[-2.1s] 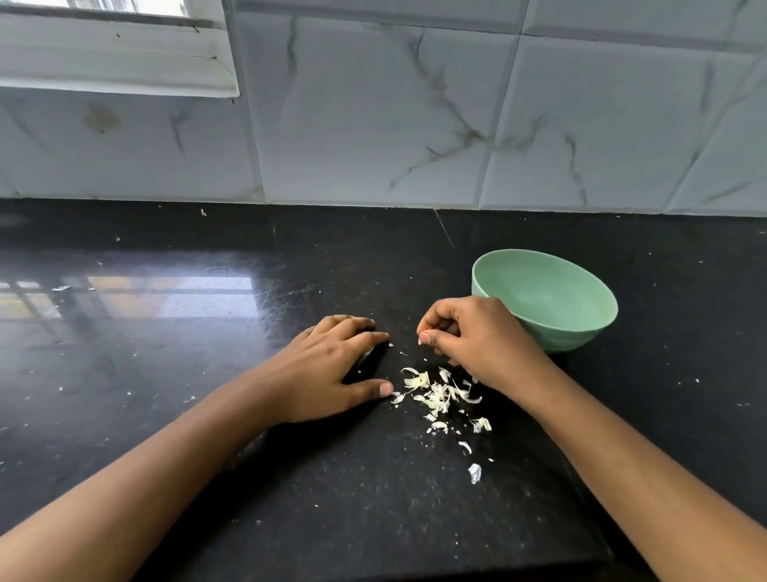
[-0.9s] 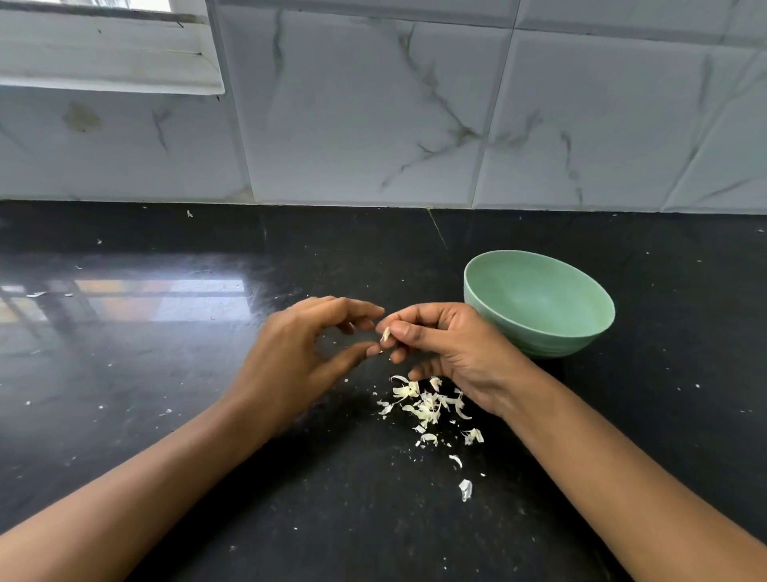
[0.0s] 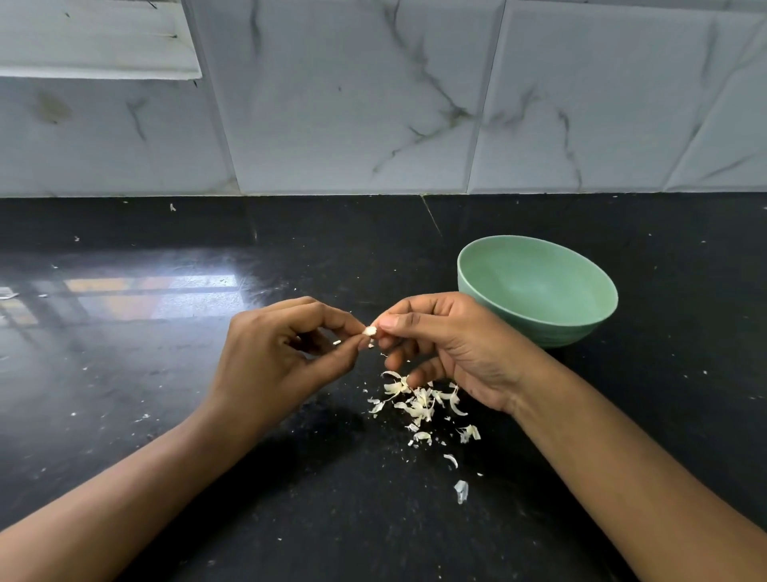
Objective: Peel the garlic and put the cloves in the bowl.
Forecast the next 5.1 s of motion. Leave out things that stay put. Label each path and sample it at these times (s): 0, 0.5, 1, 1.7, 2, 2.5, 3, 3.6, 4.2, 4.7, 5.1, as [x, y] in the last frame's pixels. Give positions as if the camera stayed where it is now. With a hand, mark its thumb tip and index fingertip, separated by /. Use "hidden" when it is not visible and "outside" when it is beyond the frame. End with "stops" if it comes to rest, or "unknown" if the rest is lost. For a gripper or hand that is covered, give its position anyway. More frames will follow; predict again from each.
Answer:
small garlic clove: [370, 331] [371, 335] [372, 333] [368, 324] [363, 324] [366, 327] [364, 322] [360, 321] [346, 304] [366, 325] [367, 326]
left hand: [370, 341]/[366, 334] [373, 345]/[373, 333] [371, 344]/[371, 334] [366, 338]/[364, 328] [363, 335]/[360, 330] [369, 342]/[363, 332] [363, 339]/[358, 322] [369, 353]/[354, 308] [355, 332]/[349, 297] [365, 340]/[358, 318] [364, 339]/[361, 320]
right hand: [373, 325]/[370, 334] [370, 337]/[370, 343] [371, 327]/[367, 341] [369, 331]/[365, 322] [357, 333]/[361, 325] [372, 321]/[375, 324] [368, 315]/[375, 317] [362, 312]/[369, 316] [376, 324]/[379, 324] [405, 344]/[408, 340] [407, 330]/[406, 326]

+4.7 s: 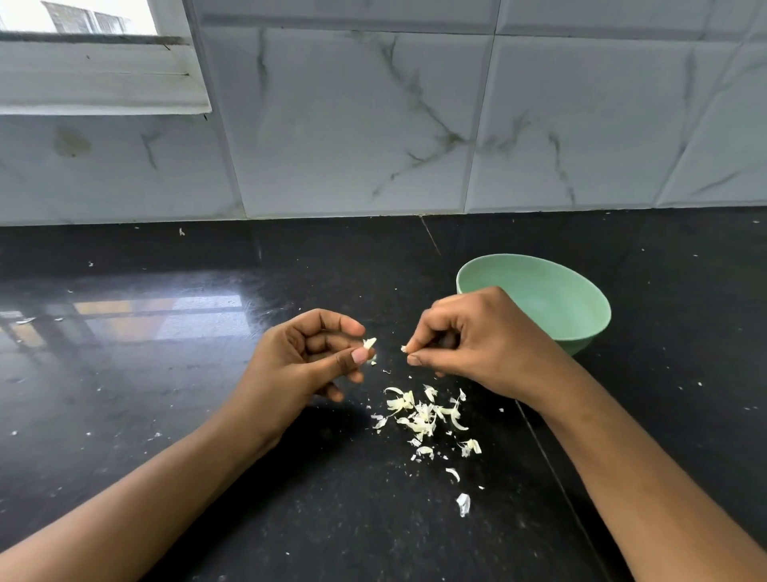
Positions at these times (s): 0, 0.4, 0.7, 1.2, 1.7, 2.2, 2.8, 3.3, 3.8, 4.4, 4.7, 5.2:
left hand: [368, 357]/[361, 336] [368, 356]/[364, 338] [370, 358]/[364, 338] [368, 356]/[352, 333] [371, 357]/[349, 334] [371, 354]/[353, 344] [368, 348]/[340, 344] [363, 354]/[318, 349] [375, 358]/[331, 343] [370, 358]/[342, 348] [373, 360]/[345, 347] [379, 361]/[349, 350]
right hand: [407, 360]/[409, 356] [408, 347]/[407, 344] [378, 346]/[377, 349] [375, 340]/[375, 348] [366, 345]/[375, 347] [367, 345]/[378, 351] [370, 346]/[370, 351] [360, 338]/[369, 350] [395, 353]/[400, 347] [390, 350]/[424, 344] [402, 322]/[387, 329] [391, 320]/[384, 322]

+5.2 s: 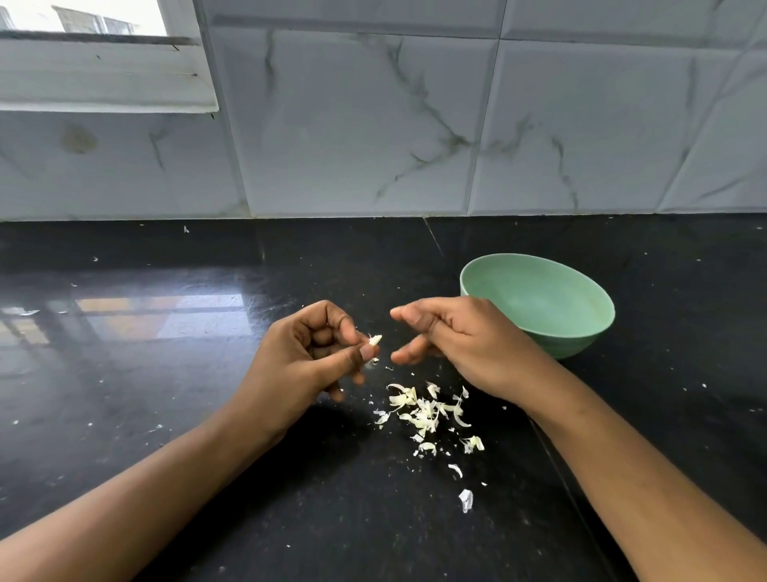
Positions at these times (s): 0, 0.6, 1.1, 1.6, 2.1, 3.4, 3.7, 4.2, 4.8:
small garlic clove: [375, 340] [380, 345] [377, 342] [375, 344] [376, 343] [380, 345] [381, 351] [378, 346] [376, 358]
left hand: [382, 355]/[353, 344] [379, 356]/[359, 348] [383, 369]/[343, 333] [373, 357]/[340, 336] [378, 371]/[342, 335] [391, 363]/[383, 341] [388, 368]/[375, 355] [393, 363]/[386, 361] [383, 373]/[372, 362]
right hand: [396, 315]/[388, 317] [375, 357]/[375, 349] [380, 343]/[380, 347] [379, 348]/[375, 337] [378, 342]/[376, 342] [381, 348]/[380, 346] [379, 353]/[380, 351] [377, 347]/[378, 343] [370, 356]/[376, 361]

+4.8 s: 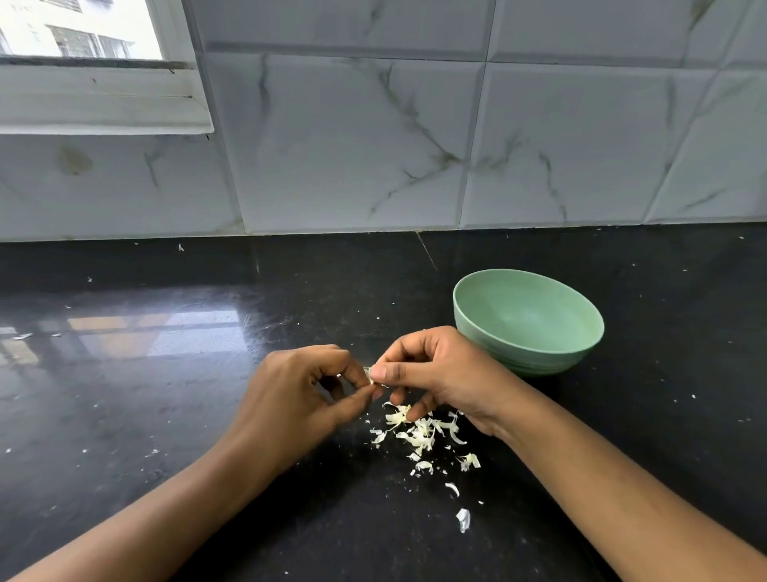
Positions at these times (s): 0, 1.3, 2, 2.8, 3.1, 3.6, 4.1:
small garlic clove: [372, 378] [366, 355] [375, 364] [376, 371] [377, 373] [374, 361] [366, 349]
left hand: [379, 394]/[368, 382] [383, 368]/[375, 385] [384, 377]/[372, 386] [387, 380]/[377, 389] [381, 379]/[374, 388] [380, 368]/[372, 385] [369, 360]/[367, 379]
right hand: [366, 376]/[372, 380] [392, 360]/[398, 360] [394, 360]/[406, 362] [383, 362]/[369, 362] [383, 367]/[370, 365] [373, 358]/[364, 324] [367, 354]/[359, 320]

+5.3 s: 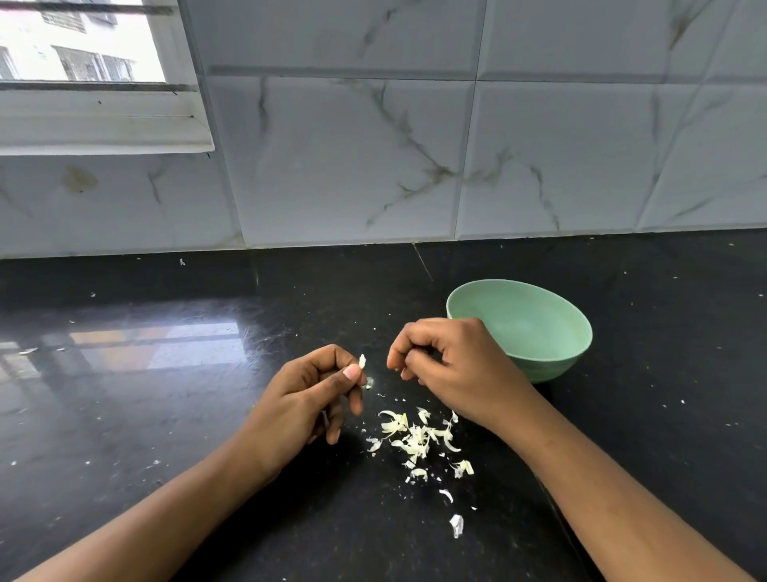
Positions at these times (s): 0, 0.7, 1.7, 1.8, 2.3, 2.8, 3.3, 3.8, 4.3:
left hand: [368, 365]/[357, 385] [369, 378]/[366, 394] [364, 375]/[369, 392] [363, 379]/[370, 388] [369, 381]/[370, 372] [362, 371]/[364, 368] [367, 376]/[367, 379] [371, 378]/[369, 373] [359, 366]/[358, 362]
right hand: [412, 351]/[390, 366] [385, 356]/[376, 355] [368, 372]/[369, 373] [366, 373]/[368, 373] [365, 365]/[371, 368] [370, 360]/[365, 362] [366, 366]/[371, 375] [361, 370]/[365, 379] [361, 361]/[360, 362]

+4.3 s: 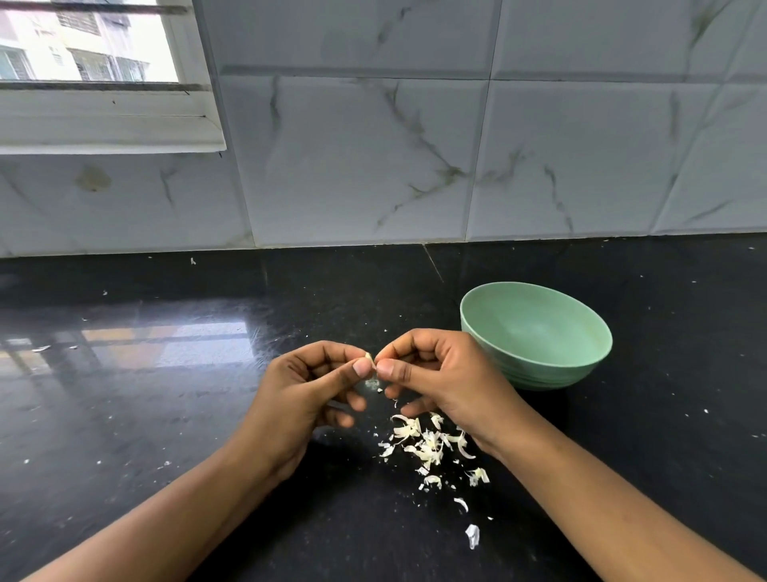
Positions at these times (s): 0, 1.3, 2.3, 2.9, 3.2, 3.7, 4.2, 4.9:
small garlic clove: [369, 360] [368, 386] [373, 364] [374, 362] [369, 365] [379, 360] [374, 364] [373, 367]
left hand: [373, 369]/[371, 366] [357, 386]/[367, 397] [363, 372]/[369, 356] [364, 359]/[367, 364] [360, 360]/[361, 370] [377, 377]/[380, 360] [373, 372]/[371, 363] [370, 372]/[368, 361]
right hand: [374, 365]/[373, 366] [367, 385]/[373, 396] [374, 363]/[367, 381] [374, 361]/[372, 386] [374, 363]/[367, 355] [380, 366]/[380, 362] [375, 366]/[382, 367] [385, 373]/[397, 375]

